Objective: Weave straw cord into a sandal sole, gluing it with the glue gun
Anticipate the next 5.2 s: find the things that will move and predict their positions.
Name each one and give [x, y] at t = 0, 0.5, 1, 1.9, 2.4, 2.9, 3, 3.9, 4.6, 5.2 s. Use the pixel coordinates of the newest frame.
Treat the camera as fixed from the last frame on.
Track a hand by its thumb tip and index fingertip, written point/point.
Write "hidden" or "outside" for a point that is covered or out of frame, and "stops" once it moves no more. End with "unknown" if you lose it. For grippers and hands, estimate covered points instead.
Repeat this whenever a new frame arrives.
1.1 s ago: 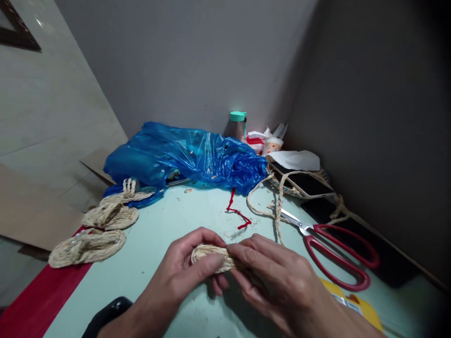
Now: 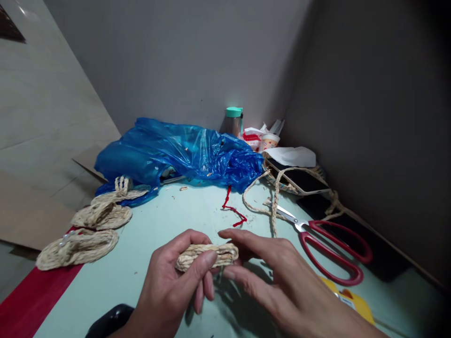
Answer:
woven straw sandal sole with trailing cord: [208, 256] [208, 258] [208, 259] [210, 258] [213, 261] [211, 254] [208, 253] [211, 265] [222, 279] [223, 281]
left hand: [219, 243]/[215, 256] [218, 245]/[214, 256] [219, 245]/[213, 254] [219, 246]/[218, 260] [215, 263]/[227, 256] [211, 256]/[220, 246] [208, 256]/[218, 245] [202, 268]/[214, 256] [218, 284]/[233, 269] [217, 285]/[229, 279]
right hand: [232, 272]/[224, 235] [229, 254]/[231, 275] [233, 263]/[229, 288] [235, 277]/[231, 291] [230, 273]/[231, 286] [238, 263]/[224, 234] [254, 238]/[236, 234] [257, 233]/[264, 260] [233, 268]/[227, 277] [238, 277]/[232, 291]

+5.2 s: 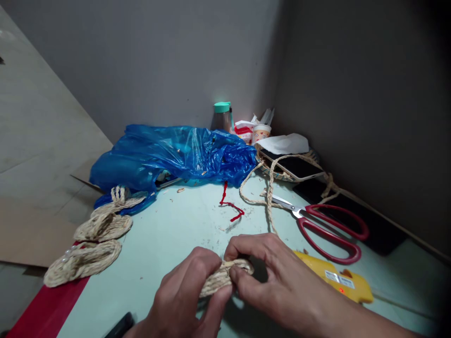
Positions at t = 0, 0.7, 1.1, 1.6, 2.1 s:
woven straw sandal sole with trailing cord: [223, 276] [212, 269] [216, 272] [199, 250] [201, 242]
left hand: [217, 281]/[226, 273] [214, 271]/[217, 263] [211, 275]/[218, 268] [198, 253]/[201, 249] [211, 248]/[208, 229]
right hand: [237, 270]/[232, 284] [227, 254]/[232, 278] [229, 256]/[236, 296] [271, 211]/[278, 231] [350, 231]/[370, 271]

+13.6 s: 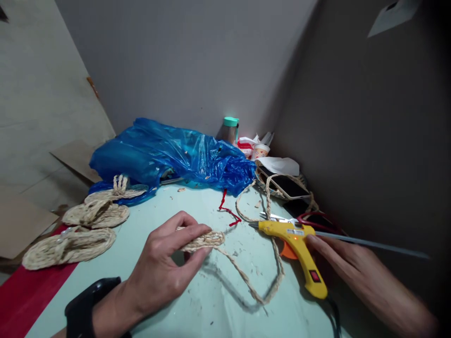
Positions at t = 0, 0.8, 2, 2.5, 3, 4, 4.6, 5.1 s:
woven straw sandal sole with trailing cord: [203, 241] [214, 253] [214, 262] [214, 264] [219, 267] [220, 265] [219, 264] [218, 261]
left hand: [204, 241]/[214, 231] [214, 255]/[226, 244] [219, 258]/[223, 258] [214, 258]/[223, 262] [217, 264]/[218, 272] [218, 259]/[220, 271] [208, 269]/[224, 277] [204, 265]/[222, 266]
right hand: [309, 242]/[311, 258] [232, 263]/[229, 254] [236, 276]/[234, 279] [232, 272]/[228, 278] [232, 271]/[226, 276] [233, 265]/[228, 280] [232, 265]/[225, 278] [233, 269]/[231, 282]

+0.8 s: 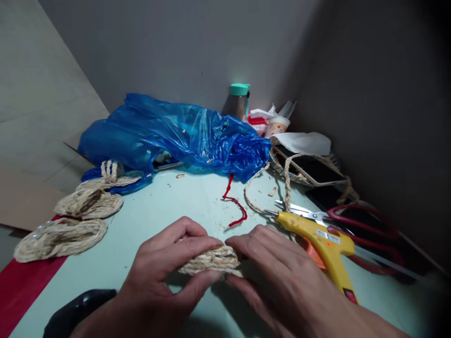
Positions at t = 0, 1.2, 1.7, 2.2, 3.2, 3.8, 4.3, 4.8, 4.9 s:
woven straw sandal sole with trailing cord: [210, 260] [213, 267] [213, 269] [220, 271] [221, 269] [220, 268] [219, 263] [221, 268] [217, 265]
left hand: [212, 261]/[227, 249] [219, 264]/[225, 263] [214, 260]/[225, 267] [218, 267]/[219, 276] [219, 261]/[221, 276] [205, 275]/[225, 285] [201, 270]/[222, 272] unknown
right hand: [234, 278]/[231, 261] [241, 287]/[237, 290] [236, 280]/[231, 288] [236, 279]/[228, 282] [238, 272]/[230, 289] [236, 269]/[228, 285] [238, 273]/[234, 290] [238, 272]/[235, 291] [238, 269]/[233, 285]

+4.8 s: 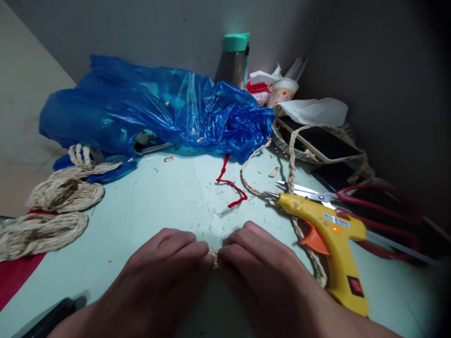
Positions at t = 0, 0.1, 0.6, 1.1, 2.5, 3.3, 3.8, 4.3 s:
woven straw sandal sole with trailing cord: [214, 258] [209, 256] [211, 262] [213, 263] [199, 266] [197, 242] hidden hidden
right hand: [233, 262]/[229, 282] [233, 259]/[226, 277] [231, 266]/[224, 281] [227, 263]/[223, 274] [233, 275]/[223, 273] [240, 301]/[239, 291] unknown

